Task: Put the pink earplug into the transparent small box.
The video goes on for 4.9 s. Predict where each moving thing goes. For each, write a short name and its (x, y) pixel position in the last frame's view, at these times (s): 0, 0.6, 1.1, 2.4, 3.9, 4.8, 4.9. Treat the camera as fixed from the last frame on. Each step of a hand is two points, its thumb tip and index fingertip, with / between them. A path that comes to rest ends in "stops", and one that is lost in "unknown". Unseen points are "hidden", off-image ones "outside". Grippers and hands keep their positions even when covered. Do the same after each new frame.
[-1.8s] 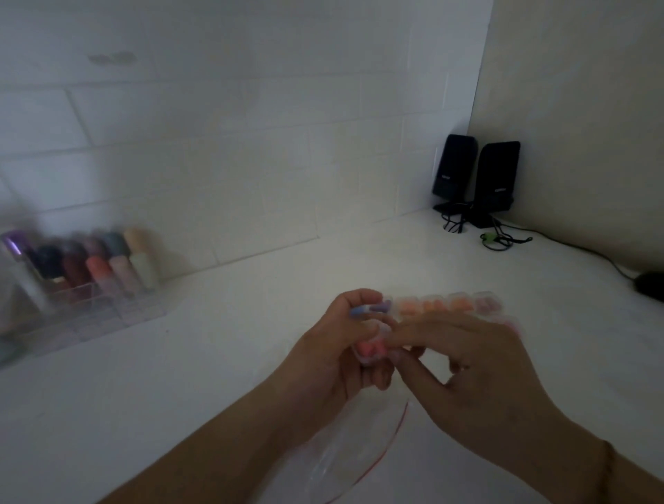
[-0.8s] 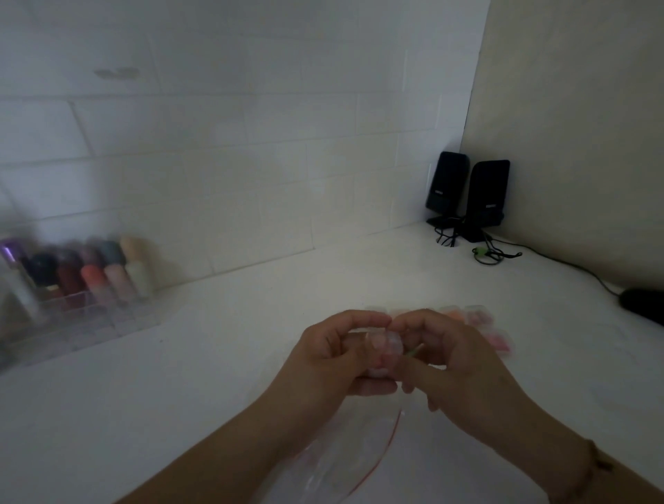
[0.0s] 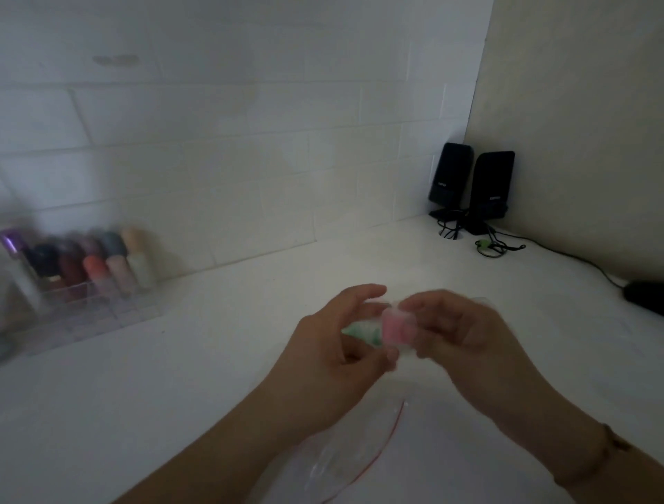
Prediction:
small transparent box: (398, 327) (378, 366) (360, 364) stops
small transparent box: hidden hidden hidden (526, 251) (429, 293) (429, 306) (398, 288)
left hand: (395, 349)/(390, 293) (352, 380)/(360, 351) (358, 359)/(353, 350) (506, 232)/(547, 264) (414, 263)/(431, 283) (451, 334)/(445, 300) (421, 311)/(418, 275)
right hand: (389, 330)/(397, 312) (379, 355)/(384, 349) (374, 342)/(379, 330) (553, 249)/(525, 251) (456, 298)/(446, 274) (458, 296)/(441, 296) (462, 298)/(442, 283)

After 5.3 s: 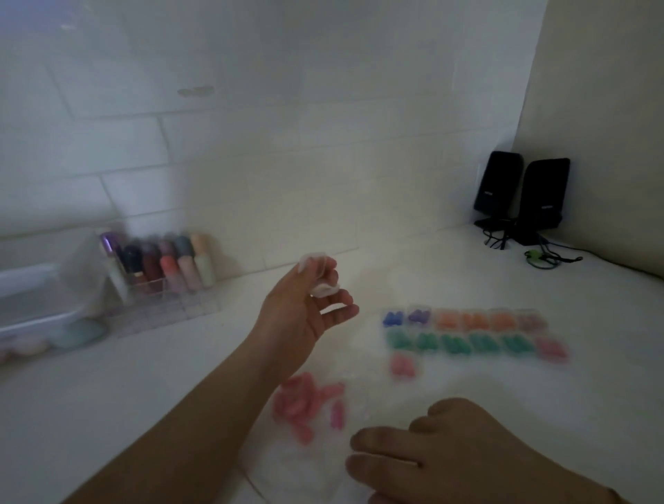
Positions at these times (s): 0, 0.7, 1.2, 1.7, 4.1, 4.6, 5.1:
small transparent box: (320, 279) (324, 302) (341, 308) (341, 298) (383, 353) (378, 350) (392, 364)
clear zip bag of pink earplugs: (309, 431) (301, 427) (323, 433) hidden (359, 439) stops
pink foam earplug: hidden hidden hidden hidden (405, 352) (380, 356) hidden
left hand: (320, 256)/(337, 268) (328, 286)/(332, 307) (345, 289)/(352, 311) (344, 283)/(353, 295) (399, 328)/(399, 339) (382, 344)/(405, 338) (403, 372)/(391, 273)
right hand: (367, 474)/(349, 454) (362, 449)/(401, 439) (358, 488)/(356, 446) unknown

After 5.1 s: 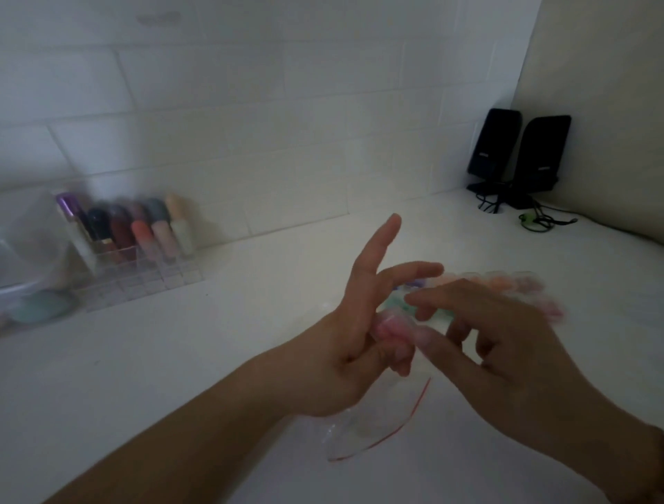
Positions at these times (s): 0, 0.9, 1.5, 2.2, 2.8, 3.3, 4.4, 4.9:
small transparent box: (394, 328) (433, 333) stops
small transparent box: hidden hidden hidden (527, 264) (369, 269) (388, 285) (321, 267) (305, 269)
left hand: (407, 336)/(394, 231) (415, 310)/(415, 304) (602, 307)/(592, 279) (528, 256)/(542, 264) (388, 297)/(384, 260) (377, 269)/(407, 264) (319, 246)/(338, 254) (305, 250)/(320, 256)
right hand: (415, 328)/(402, 310) (451, 303)/(481, 326) (622, 292)/(631, 286) (534, 244)/(518, 244) (373, 287)/(369, 258) (408, 291)/(398, 286) unknown

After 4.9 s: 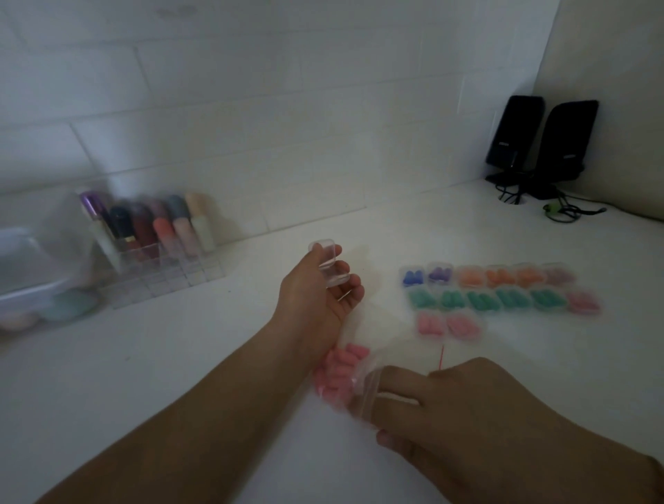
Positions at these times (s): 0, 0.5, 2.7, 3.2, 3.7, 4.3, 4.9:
small transparent box: (330, 264) (325, 263) hidden (395, 283) (414, 300) (412, 294) (426, 309)
clear zip bag of pink earplugs: hidden (367, 385) hidden (395, 399) stops
pink foam earplug: hidden hidden hidden (388, 298) (395, 303) (405, 310) hidden
pink foam earplug: hidden hidden hidden (435, 301) (415, 309) (422, 305) hidden
left hand: (330, 244)/(345, 250) (313, 242)/(336, 248) unknown

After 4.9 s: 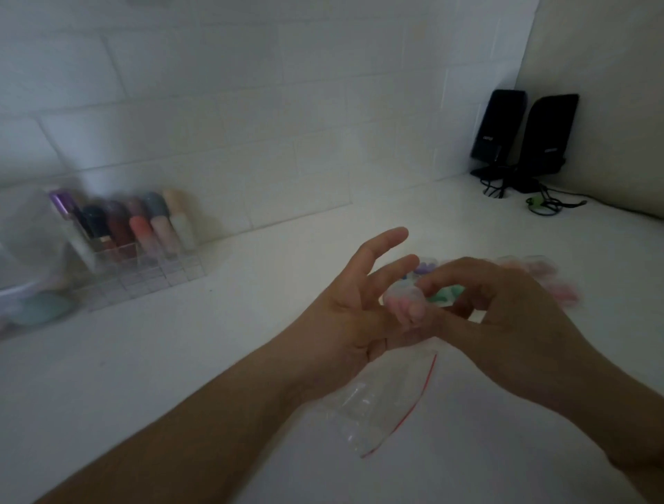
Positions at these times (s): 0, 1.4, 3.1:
left hand: (424, 322)/(417, 232) outside (423, 274)/(425, 282)
right hand: (408, 305)/(406, 299) outside (430, 269)/(425, 268)

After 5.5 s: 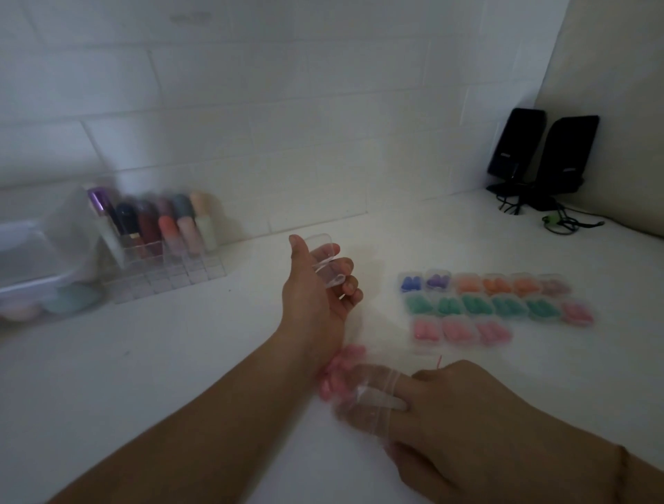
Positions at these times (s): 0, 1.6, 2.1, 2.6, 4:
small transparent box: (326, 262) hidden hidden hidden (424, 295)
clear zip bag of pink earplugs: (371, 390) (375, 386) hidden hidden (426, 419)

